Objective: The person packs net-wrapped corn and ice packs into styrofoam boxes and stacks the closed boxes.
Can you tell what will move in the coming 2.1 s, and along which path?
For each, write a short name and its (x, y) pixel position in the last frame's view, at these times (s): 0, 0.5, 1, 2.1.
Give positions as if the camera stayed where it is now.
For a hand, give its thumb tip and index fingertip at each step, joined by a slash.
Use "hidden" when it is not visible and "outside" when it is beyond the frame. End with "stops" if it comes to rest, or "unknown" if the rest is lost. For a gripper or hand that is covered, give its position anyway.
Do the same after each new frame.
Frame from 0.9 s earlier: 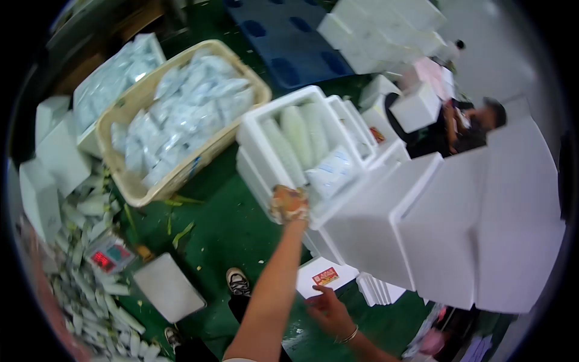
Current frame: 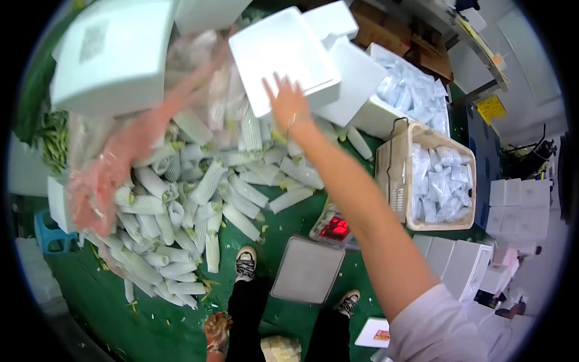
empty white styrofoam box: (283, 60) (257, 294) (321, 271) (298, 226)
net-wrapped corn cob: (209, 182) (209, 182) (209, 182) (234, 185)
left hand: (220, 315)/(222, 314) (194, 335)/(197, 334) (226, 213)/(227, 208) (230, 173)/(232, 168)
right hand: (282, 107)/(271, 86) (276, 342)/(275, 331) (297, 311)/(298, 302) (244, 176)/(255, 162)

